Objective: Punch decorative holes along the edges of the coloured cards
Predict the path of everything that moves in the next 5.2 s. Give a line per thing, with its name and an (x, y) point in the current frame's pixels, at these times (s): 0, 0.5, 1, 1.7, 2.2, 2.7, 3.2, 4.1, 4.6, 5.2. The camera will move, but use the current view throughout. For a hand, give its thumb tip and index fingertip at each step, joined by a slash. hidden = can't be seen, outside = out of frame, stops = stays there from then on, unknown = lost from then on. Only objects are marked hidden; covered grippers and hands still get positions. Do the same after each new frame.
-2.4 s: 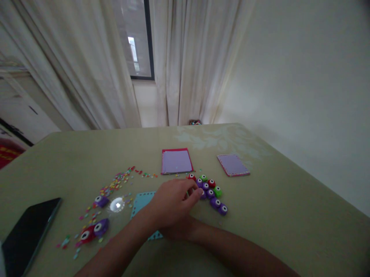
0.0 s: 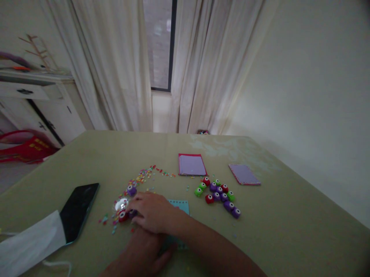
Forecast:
light blue card with punched edges: (173, 222) (173, 223) (168, 211) (169, 209) (171, 214) (173, 213) (172, 211) (179, 207) stops
purple craft punch: (132, 213) (174, 196) (188, 208) (187, 207) (185, 210) (184, 211) (184, 211) (186, 207) stops
left hand: (167, 244)/(172, 229) (171, 238)/(181, 216) (171, 230)/(175, 209) (171, 230)/(173, 208) (172, 234)/(176, 209) (173, 233)/(177, 208) (173, 233)/(177, 207) (173, 198)/(178, 181) (212, 181)/(213, 193) (212, 193)/(208, 203)
right hand: (131, 217)/(128, 210) (177, 200)/(173, 195) (188, 215)/(186, 207) (189, 214)/(187, 207) (187, 216)/(182, 207) (189, 217)/(183, 207) (188, 216)/(183, 206) (187, 187)/(195, 206) (164, 198)/(168, 201) (168, 207)/(172, 209)

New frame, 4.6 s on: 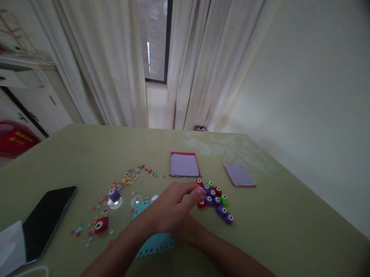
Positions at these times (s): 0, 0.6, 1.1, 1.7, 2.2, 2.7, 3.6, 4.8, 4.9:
light blue card with punched edges: (154, 233) (154, 233) (154, 233) (148, 234) (148, 224) (147, 228) (148, 257) (151, 227) (152, 230)
purple craft punch: (172, 218) (172, 218) (172, 218) (166, 220) (164, 221) (162, 221) hidden (185, 199) (185, 199)
purple craft punch: (114, 195) (114, 195) (114, 195) (114, 195) (114, 195) (114, 195) (114, 195) (175, 216) (174, 219)
left hand: (203, 190)/(204, 202) (203, 202)/(198, 212) (167, 215)/(168, 211) (165, 223)/(167, 221) (165, 223)/(167, 223) (165, 222)/(167, 222) (155, 243)/(158, 222) (148, 244)/(155, 221) (150, 249)/(155, 220)
right hand: (149, 206)/(154, 207) (155, 213)/(160, 215) (172, 209)/(184, 212) (169, 221)/(177, 218) (172, 220)/(175, 217) (172, 221)/(177, 213) (151, 203)/(148, 195) (178, 225)/(171, 214) (178, 227)/(170, 215)

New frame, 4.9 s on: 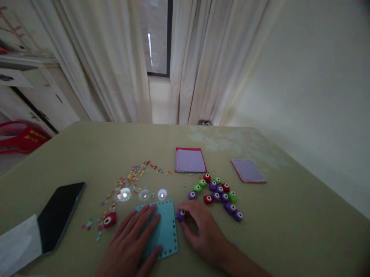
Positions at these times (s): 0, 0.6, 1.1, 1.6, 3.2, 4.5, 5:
light blue card with punched edges: (160, 230) (158, 230) (157, 229) (161, 235) (159, 234) (148, 235) (148, 235)
purple craft punch: (181, 215) (181, 215) (179, 214) (179, 217) (175, 222) hidden hidden
left hand: (158, 244)/(163, 217) (161, 247)/(164, 220) (161, 247)/(165, 220) (162, 252)/(167, 221) (164, 254)/(170, 221) (183, 187)/(189, 180) (185, 184)/(196, 185)
right hand: (186, 223)/(177, 212) (185, 223)/(179, 212) (182, 226)/(178, 213) (183, 225)/(175, 213) (182, 227)/(173, 219) unknown

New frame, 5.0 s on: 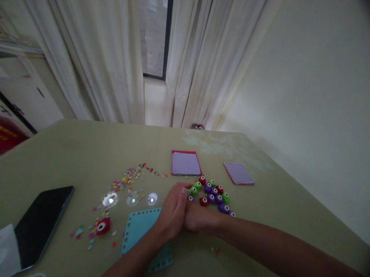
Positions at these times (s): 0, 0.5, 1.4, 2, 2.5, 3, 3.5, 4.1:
light blue card with punched edges: (145, 239) (145, 239) (148, 244) (150, 248) (151, 241) (151, 242) (152, 246) (154, 247)
red craft punch: (103, 226) (103, 226) (155, 221) (182, 219) (176, 219) (174, 221) (172, 224) (170, 224)
left hand: (182, 187)/(192, 187) (181, 199)/(186, 190) unknown
right hand: (176, 217)/(165, 214) (171, 220)/(170, 222) (102, 243)/(96, 234) (176, 223)/(176, 215) (179, 228)/(173, 218) (176, 231)/(172, 221) (174, 233)/(170, 220) (175, 230)/(168, 221)

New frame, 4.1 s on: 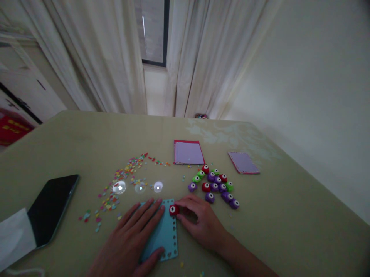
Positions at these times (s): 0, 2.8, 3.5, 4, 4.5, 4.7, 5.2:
light blue card with punched edges: (158, 231) (150, 244) (154, 231) (156, 232) (160, 234) (160, 233) (158, 231)
purple craft punch: (192, 187) hidden hidden (192, 187) (183, 198) (175, 202) (177, 196)
red craft punch: (174, 210) hidden hidden (206, 200) hidden hidden hidden
left hand: (160, 243)/(166, 210) (177, 180)/(184, 181) (155, 228)/(157, 206) (153, 232)/(156, 209) (156, 238)/(160, 211) (155, 238)/(160, 211) (154, 234)/(158, 210)

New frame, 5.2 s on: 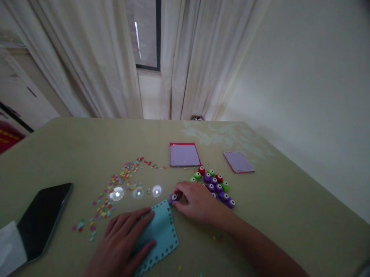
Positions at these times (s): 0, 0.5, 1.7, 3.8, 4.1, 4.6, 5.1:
light blue card with punched edges: (154, 235) (154, 235) (156, 238) (150, 245) (153, 240) (154, 240) (170, 224)
purple craft punch: (173, 199) (172, 202) (168, 204) hidden hidden (190, 205) (190, 205)
left hand: (151, 239)/(154, 214) (152, 238)/(155, 213) (150, 239)/(157, 213) (182, 186)/(187, 180) (144, 240)/(142, 211) (140, 245)/(141, 225) (154, 225)/(149, 198)
right hand: (175, 204)/(175, 199) (174, 206)/(174, 201) (168, 207)/(166, 204) (166, 196)/(170, 199) (187, 198)/(184, 194) (182, 210)/(181, 205) (180, 234)/(178, 207)

